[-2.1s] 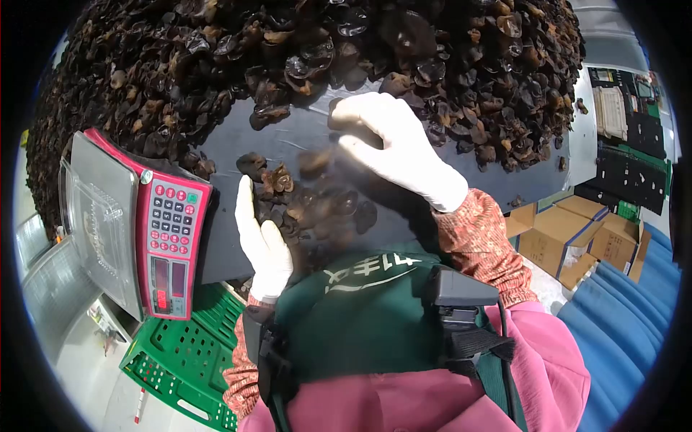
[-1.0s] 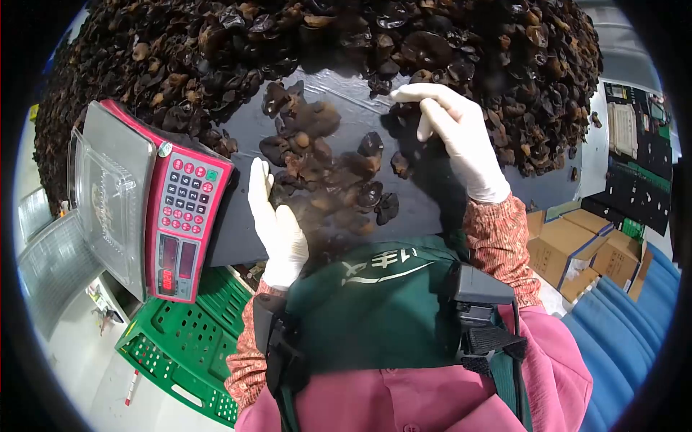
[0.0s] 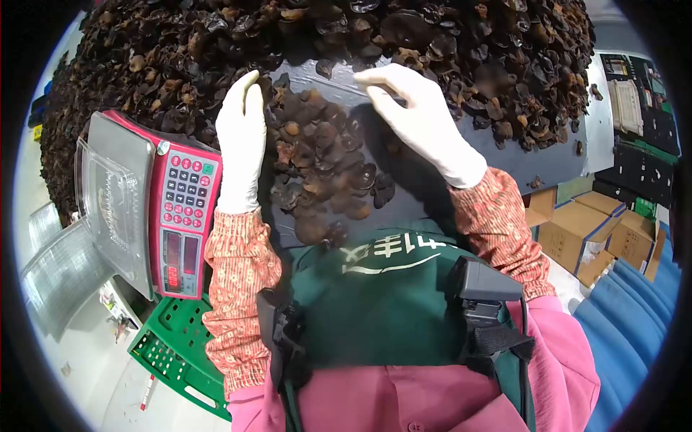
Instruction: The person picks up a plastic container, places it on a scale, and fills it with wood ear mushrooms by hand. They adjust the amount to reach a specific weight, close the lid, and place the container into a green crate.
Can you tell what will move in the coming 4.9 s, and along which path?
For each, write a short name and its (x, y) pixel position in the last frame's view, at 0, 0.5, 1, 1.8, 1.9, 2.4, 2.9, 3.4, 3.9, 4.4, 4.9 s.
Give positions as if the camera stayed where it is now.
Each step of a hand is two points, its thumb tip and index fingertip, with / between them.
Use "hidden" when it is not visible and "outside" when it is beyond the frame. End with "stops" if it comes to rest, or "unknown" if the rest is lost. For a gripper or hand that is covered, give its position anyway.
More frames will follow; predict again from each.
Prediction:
clear plastic clamshell container: (108, 203) (108, 203) (108, 203) (108, 203) (108, 203) (108, 203) (108, 203) (107, 221) (116, 196) (118, 203) (117, 209)
handful of wood ear mushrooms: (322, 162) (314, 170) (327, 172) (319, 183) (321, 175) (247, 134) (97, 238) (92, 254) (106, 210) (115, 219) (113, 238)
brown wood ear mushroom piece: hidden hidden hidden hidden hidden (313, 218) (313, 218) (313, 218) (313, 218) (313, 218) (312, 196)
left hand: (251, 88)/(254, 74) (243, 110)/(244, 87) (283, 95)/(281, 74) (324, 206)/(280, 146) (317, 185)/(284, 128) (255, 158)/(236, 99) (111, 236)/(87, 219) (95, 262)/(73, 244) (128, 208)/(81, 206) (112, 220)/(90, 206) (99, 301)/(87, 291)
right hand: (366, 97)/(359, 84) (323, 85)/(324, 71) (495, 173)/(494, 144) (366, 203)/(336, 144) (352, 185)/(323, 129) (282, 152)/(261, 91) (107, 219)/(91, 197) (81, 210)/(71, 212) (122, 174)/(105, 187) (284, 134)/(258, 125) (317, 207)/(303, 202)

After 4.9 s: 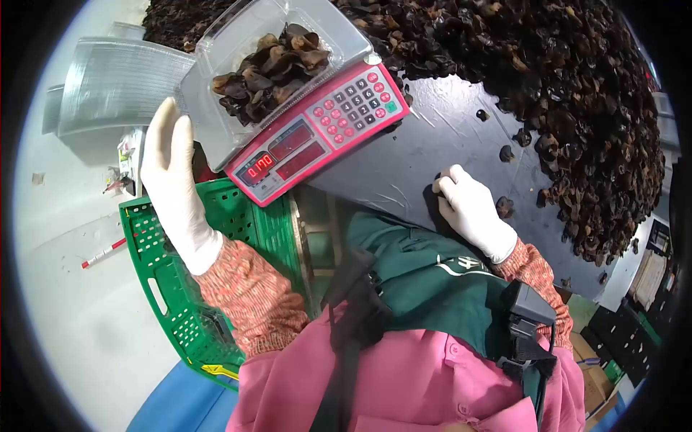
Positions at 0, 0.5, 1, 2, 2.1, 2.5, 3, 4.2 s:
clear plastic clamshell container: (270, 67) (270, 67) (270, 67) (267, 75) (269, 77) (185, 131) (206, 232) hidden
handful of wood ear mushrooms: (270, 76) (270, 76) (270, 76) (259, 75) (261, 80) (176, 150) hidden hidden
brown wood ear mushroom piece: (441, 189) (229, 65) hidden hidden hidden hidden hidden hidden
left hand: (185, 119)/(171, 101) (213, 145)/(189, 125) (190, 169)/(184, 150) (239, 148)/(260, 149) (247, 151)/(266, 151) (173, 237)/(173, 202) (178, 255)/(189, 245) (89, 87)/(86, 83)
right hand: (442, 200)/(438, 189) (254, 79)/(240, 68) outside (326, 49)/(334, 57) (332, 52)/(340, 55) (237, 116)/(237, 107) (325, 125)/(297, 88) (606, 200)/(597, 180)

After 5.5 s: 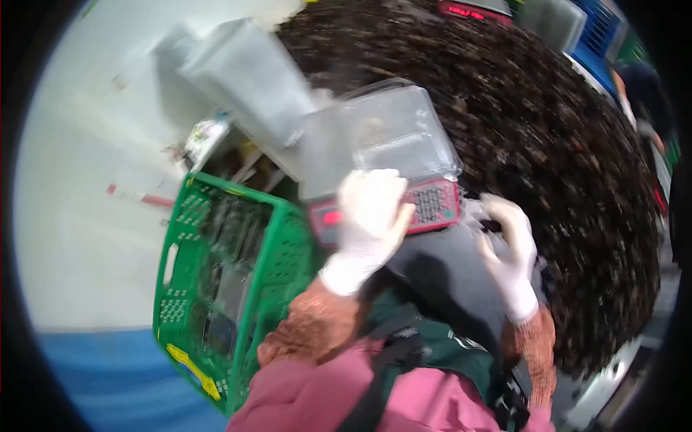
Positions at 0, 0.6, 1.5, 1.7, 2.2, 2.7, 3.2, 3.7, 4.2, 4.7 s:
black wood ear mushroom piece: (490, 226) (401, 136) stops
small brown wood ear mushroom piece: hidden (490, 269) (403, 165) (403, 165) (403, 165) (403, 165) (403, 165) (403, 165) (403, 165) hidden
small cluster of wood ear mushrooms: hidden hidden hidden hidden hidden (565, 285) (520, 303) (531, 306) (523, 296) (511, 307)
left hand: (404, 209)/(403, 180) (389, 180)/(390, 162) (530, 307)/(536, 302) (537, 341)/(557, 325) (520, 319)/(539, 280) (509, 318)/(536, 269) (480, 316)/(511, 269) (507, 320)/(536, 283) (490, 308)/(505, 293) (498, 310)/(513, 285)
right hand: (483, 233)/(487, 206) (491, 290)/(499, 274) (539, 325)/(543, 313) (549, 362)/(541, 357) (583, 340)/(597, 345) (540, 300)/(558, 286) (494, 356)/(500, 341) (526, 349)/(544, 340) (538, 303)/(544, 300) (556, 352)/(558, 354)

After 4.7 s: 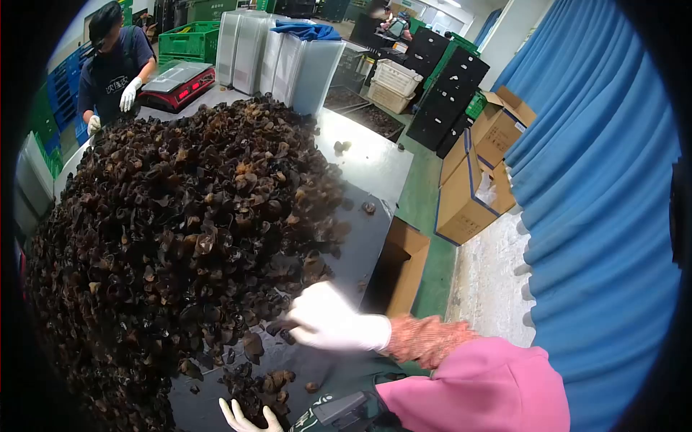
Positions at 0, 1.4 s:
left hand: (264, 405)/(233, 400) (255, 407)/(248, 395)
right hand: (297, 332)/(301, 322) (281, 355)/(270, 351)

